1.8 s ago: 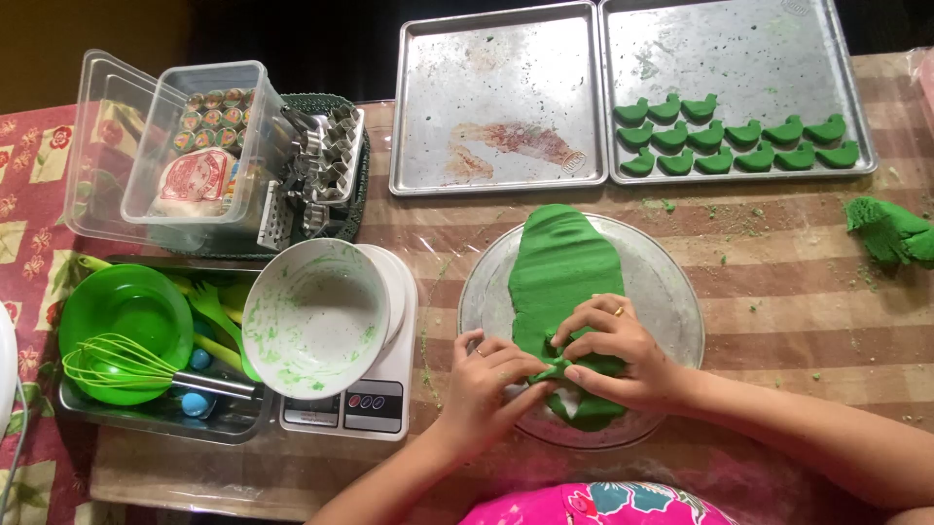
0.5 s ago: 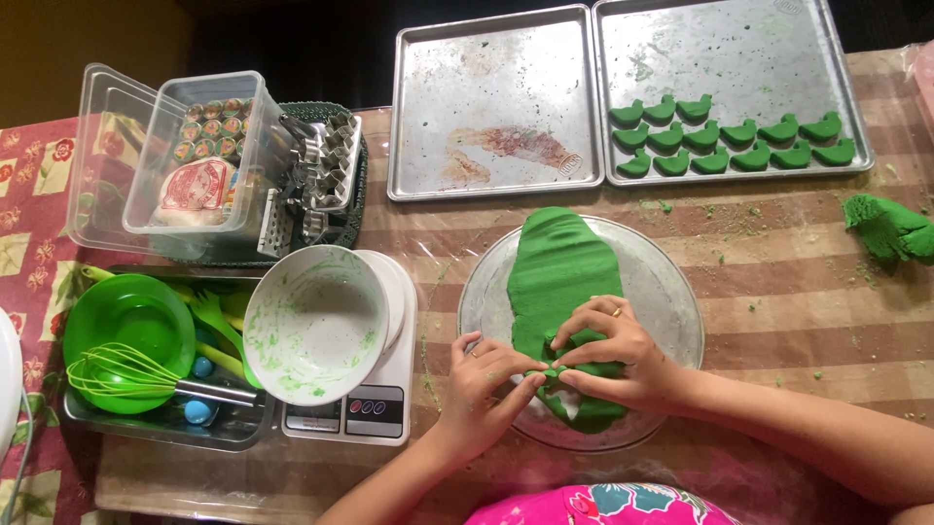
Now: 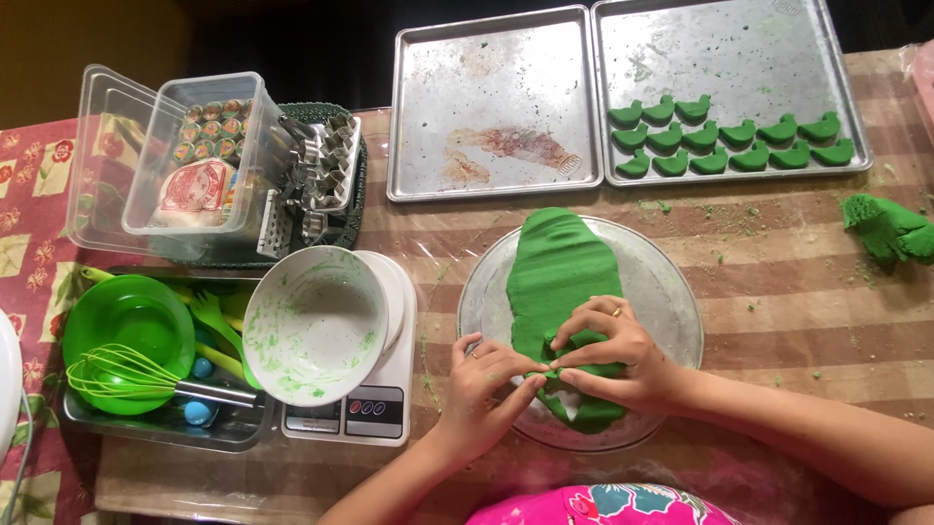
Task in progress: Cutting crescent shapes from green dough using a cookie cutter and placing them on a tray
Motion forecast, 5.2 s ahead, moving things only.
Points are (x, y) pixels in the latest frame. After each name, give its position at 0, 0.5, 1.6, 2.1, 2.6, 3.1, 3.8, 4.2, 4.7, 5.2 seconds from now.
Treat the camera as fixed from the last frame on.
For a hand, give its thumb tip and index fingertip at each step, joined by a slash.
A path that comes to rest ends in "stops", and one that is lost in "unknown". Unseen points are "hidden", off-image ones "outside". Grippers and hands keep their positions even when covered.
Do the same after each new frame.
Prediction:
green crescent dough piece: (552, 375) (554, 375) (556, 374) (719, 127) (737, 109) (735, 106) hidden hidden hidden hidden
crescent cookie cutter: (556, 350) (556, 350) (556, 350) (556, 350) (556, 350) (556, 350) (545, 348) (572, 365) (579, 391) (584, 390)
left hand: (543, 378)/(544, 374) (542, 378)/(543, 374) (545, 382)/(540, 374) (518, 371)/(522, 373) (518, 374)/(526, 375) (521, 374)/(529, 375) (535, 377)/(532, 361) (537, 376)/(535, 367) (543, 393)/(555, 390) (565, 425)/(577, 423)
right hand: (564, 375)/(552, 372) (561, 385)/(553, 372) (562, 385)/(563, 373) (720, 141)/(723, 120) (751, 98)/(756, 82) (725, 116)/(729, 100) (566, 376)/(552, 329) (586, 395)/(563, 346) (593, 406)/(566, 379) (601, 407)/(579, 378)

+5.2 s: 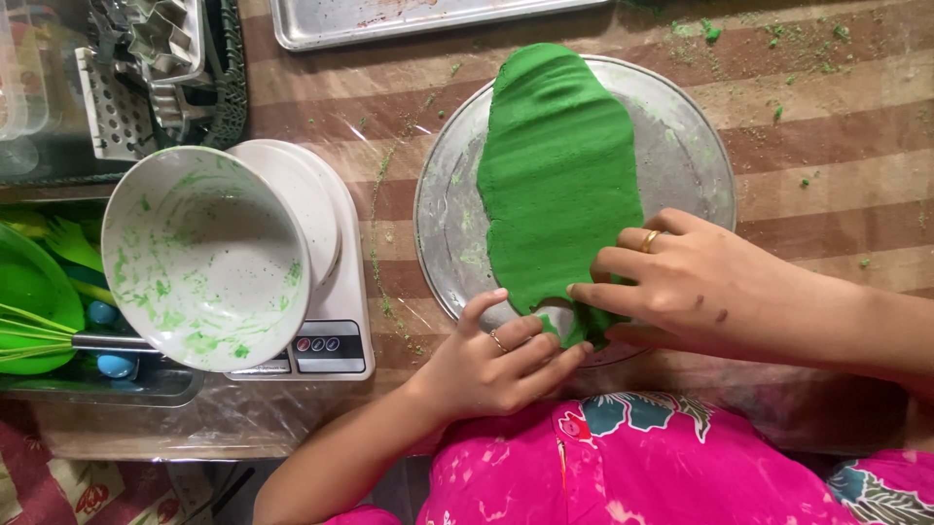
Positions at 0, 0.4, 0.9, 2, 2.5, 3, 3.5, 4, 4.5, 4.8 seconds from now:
crescent cookie cutter: (593, 319) (593, 320) (593, 318) (590, 316) (591, 319) (593, 315) (601, 316) (623, 340) (590, 319) (588, 317)
left hand: (566, 357)/(580, 351) (572, 352)/(579, 347) (565, 349)/(577, 343) (557, 350)/(574, 341) (566, 358)/(579, 343) (562, 351)/(577, 342) (570, 366)/(583, 352) (606, 406)/(618, 322) (602, 401)/(617, 316) (602, 394)/(622, 316)
right hand: (607, 324)/(580, 291) (603, 320)/(587, 294) (605, 323)/(588, 294) (603, 329)/(580, 292) (599, 300)/(576, 287) (593, 308)/(576, 283) (598, 331)/(580, 290) (596, 289)/(570, 280) (559, 299)/(537, 278) (560, 297)/(535, 277)

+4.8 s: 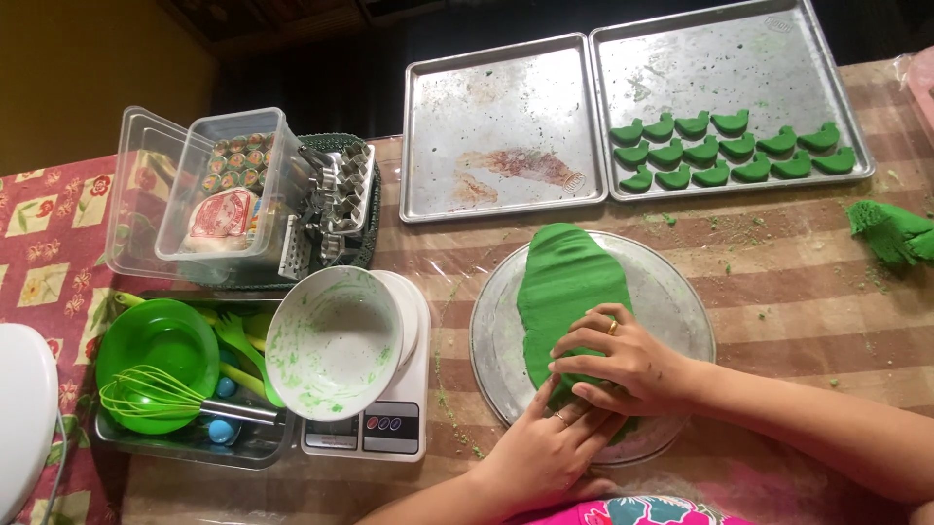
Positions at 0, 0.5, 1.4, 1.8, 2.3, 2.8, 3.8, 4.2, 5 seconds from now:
crescent cookie cutter: (587, 385) (587, 383) (585, 384) (586, 383) (586, 381) (586, 387) (600, 407) stops
left hand: (617, 487)/(625, 411) (616, 491)/(623, 411) (595, 458)/(610, 451) (590, 448)/(606, 446) (592, 454)/(598, 446) (591, 446)/(595, 446) (593, 457)/(595, 448) (589, 454)/(595, 447) (588, 450)/(590, 449)
right hand: (572, 384)/(554, 369) (575, 383)/(558, 369) (569, 392)/(554, 370) (569, 387)/(552, 369) (569, 386)/(552, 368) (566, 394)/(554, 373) (581, 420)/(558, 401) (577, 413)/(557, 390) (576, 385)/(552, 379)

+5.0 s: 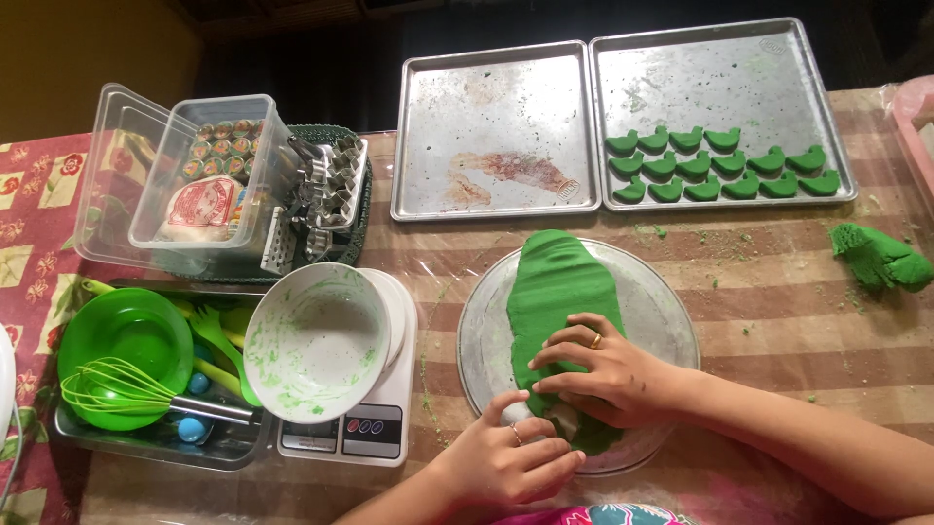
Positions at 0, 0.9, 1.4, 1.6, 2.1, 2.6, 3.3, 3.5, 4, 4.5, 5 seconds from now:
left hand: (572, 461)/(573, 459) (570, 458)/(591, 439) (576, 464)/(592, 438) (574, 460)/(592, 439) (565, 451)/(592, 438) (566, 451)/(591, 438) (564, 458)/(587, 447) (567, 462)/(590, 453) (569, 469)/(586, 459) stops
right hand: (562, 394)/(537, 387) (574, 393)/(545, 337) (583, 394)/(546, 337) (591, 391)/(556, 323) (591, 399)/(557, 327) (596, 409)/(553, 329) (598, 426)/(553, 323) (602, 427)/(551, 330) (602, 430)/(574, 399) (598, 431)/(581, 405) (593, 452)/(560, 398)

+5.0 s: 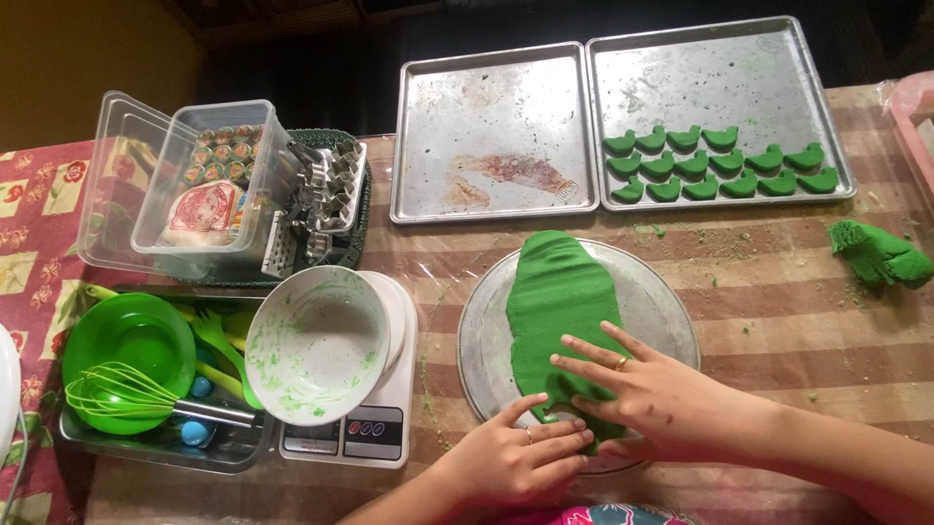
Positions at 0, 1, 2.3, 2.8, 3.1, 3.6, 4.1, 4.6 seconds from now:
right hand: (594, 452)/(560, 399) (623, 399)/(577, 399) (604, 438)/(601, 406) (607, 439)/(578, 405) (598, 432)/(581, 403) (601, 429)/(586, 400) (600, 420)/(592, 400) (605, 428)/(597, 405)

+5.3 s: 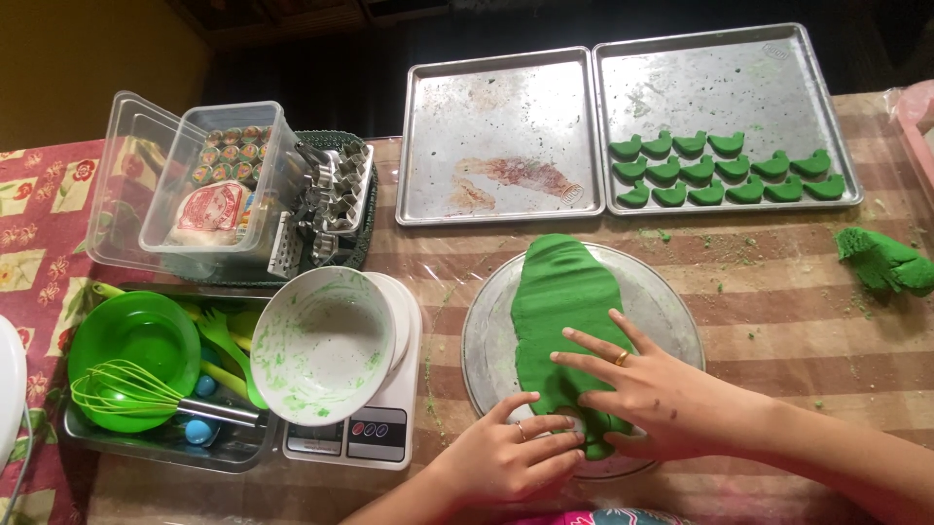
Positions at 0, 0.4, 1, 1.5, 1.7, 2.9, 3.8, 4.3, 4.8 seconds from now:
left hand: (565, 462)/(578, 455) (565, 461)/(577, 456) (564, 458)/(575, 457) (558, 440)/(563, 437) (558, 435)/(572, 425) (562, 434)/(571, 421) (568, 444)/(572, 419) stops

